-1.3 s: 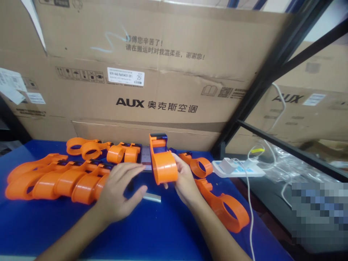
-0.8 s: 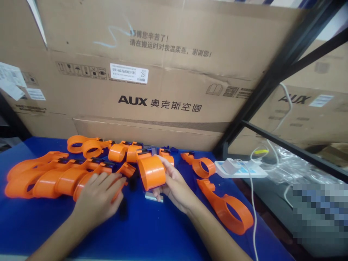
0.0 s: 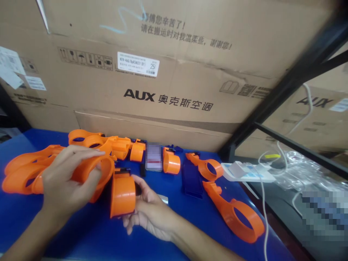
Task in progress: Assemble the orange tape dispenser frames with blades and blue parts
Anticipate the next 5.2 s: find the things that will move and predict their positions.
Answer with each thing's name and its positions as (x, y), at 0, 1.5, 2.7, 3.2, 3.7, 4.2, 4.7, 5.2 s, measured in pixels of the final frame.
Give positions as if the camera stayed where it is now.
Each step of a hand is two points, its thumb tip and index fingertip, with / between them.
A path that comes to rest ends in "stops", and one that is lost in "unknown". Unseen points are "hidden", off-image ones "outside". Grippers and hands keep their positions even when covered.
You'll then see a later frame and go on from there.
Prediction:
orange tape dispenser frame: (123, 194) hidden (108, 197) stops
orange tape dispenser frame: (97, 173) (161, 179) (142, 228) (148, 230) (152, 229) (149, 215) (149, 214) (148, 211)
left hand: (97, 161)/(100, 154) (158, 181)/(170, 176) (147, 186)/(154, 201) (153, 198)/(168, 193) (156, 192)/(162, 192) (150, 175)/(146, 176) (150, 174)/(145, 181) (149, 171)/(143, 180)
right hand: (128, 200)/(130, 176) (177, 158)/(168, 165) unknown

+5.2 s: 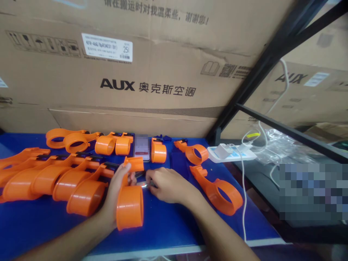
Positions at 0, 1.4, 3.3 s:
metal blade: (143, 185) (149, 163) (150, 157)
left hand: (132, 162)/(128, 172) (129, 161)/(127, 165) (129, 162)/(124, 181)
right hand: (152, 185)/(151, 184) (155, 161)/(149, 159) (153, 158)/(158, 160)

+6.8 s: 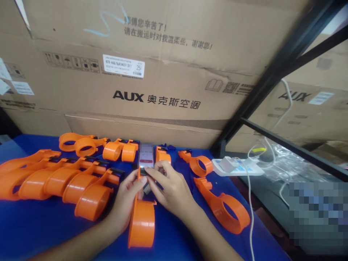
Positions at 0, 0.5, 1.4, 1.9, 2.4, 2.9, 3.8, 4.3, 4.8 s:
orange tape dispenser frame: (142, 217) (138, 223) (138, 222) (138, 221) (137, 218) (137, 213) stops
small blue end cap: hidden (166, 147) (166, 147) (167, 147) (168, 142) (159, 164) (154, 168) (151, 171) (151, 172)
left hand: (147, 176)/(147, 174) (145, 174)/(143, 192) (148, 175)/(142, 189) (147, 173)/(142, 189) (143, 170)/(140, 190) (140, 169)/(139, 189) (145, 172)/(142, 179) stops
right hand: (150, 177)/(146, 168) (155, 177)/(145, 169) (174, 146)/(169, 143) (168, 152)/(170, 146) (168, 144)/(165, 139) (157, 167)/(163, 159) (153, 169)/(157, 171) (150, 175)/(154, 181) (152, 179)/(152, 185)

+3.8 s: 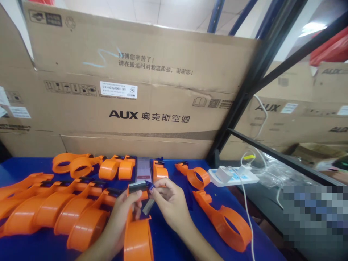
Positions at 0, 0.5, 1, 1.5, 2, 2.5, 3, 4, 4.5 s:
orange tape dispenser frame: (138, 236) (138, 236) (138, 236) (139, 239) (139, 241) (138, 249) (139, 251) (139, 251) (138, 244)
black plastic blade holder: (138, 188) (137, 190) (137, 190) (137, 190) (137, 191) (144, 197) hidden hidden hidden
small blue end cap: (150, 186) (147, 190) (147, 191) (148, 193) (148, 193) (152, 192) (146, 201) (147, 200) (143, 195)
left hand: (142, 190)/(139, 197) (142, 192)/(137, 197) (143, 193)/(138, 198) (143, 193)/(139, 198) (141, 192)/(138, 199) (149, 199)/(144, 179) (154, 203)/(155, 186) (150, 196)/(152, 190) (144, 189)/(147, 188)
right hand: (150, 187)/(154, 188) (147, 193)/(151, 200) (150, 197)/(150, 204) (150, 199)/(146, 201) (152, 201)/(147, 199) (155, 192)/(146, 182) (148, 195)/(149, 189) (152, 187)/(150, 198) (174, 184)/(179, 177)

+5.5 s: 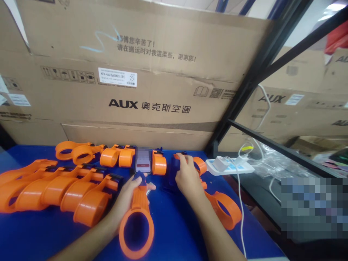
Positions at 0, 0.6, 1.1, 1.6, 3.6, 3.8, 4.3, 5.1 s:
orange tape dispenser frame: (137, 220) (136, 224) (136, 217) (141, 207) (129, 177) (129, 178) (155, 192) (143, 180)
black plastic blade holder: hidden hidden hidden hidden hidden hidden (133, 170) (122, 162)
small blue end cap: (140, 178) (133, 180) (128, 175) (127, 174) hidden hidden hidden hidden
blue plastic plate: (173, 173) (156, 172) (145, 174) (151, 172) (146, 183) (145, 183) (140, 178) (133, 171)
left hand: (142, 175)/(146, 174) (136, 177)/(144, 172) (131, 171)/(143, 166) (130, 172)/(131, 163) (138, 178)/(130, 168) (137, 177)/(129, 167) (137, 182)/(140, 167) (127, 168)/(132, 172)
right hand: (184, 171)/(178, 154) (162, 173)/(162, 157) (148, 180)/(144, 166) (155, 180)/(152, 165) (148, 194)/(144, 173) (147, 194)/(143, 173) (159, 176)/(151, 165) (153, 193)/(147, 171)

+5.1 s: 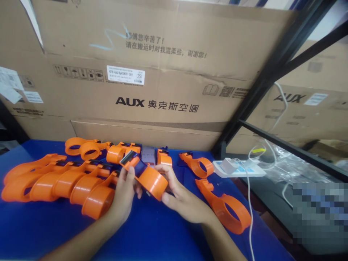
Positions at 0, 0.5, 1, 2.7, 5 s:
orange tape dispenser frame: (100, 199) (100, 199) (101, 203) (91, 188) (91, 188)
orange tape dispenser frame: (149, 178) (158, 170) (139, 181) (109, 190) (115, 187)
orange tape dispenser frame: (31, 166) (31, 166) (31, 166) (60, 141) (141, 210)
black plastic blade holder: (128, 159) (129, 162) (130, 164) (119, 169) (126, 165)
left hand: (133, 165)/(138, 169) (155, 225)/(167, 213) (106, 224)/(115, 188) (65, 137)/(60, 125) (141, 179)/(144, 196)
right hand: (159, 191)/(153, 169) (169, 167)/(166, 181) (151, 178)/(149, 195) (111, 200)/(110, 214) (152, 189)/(150, 189)

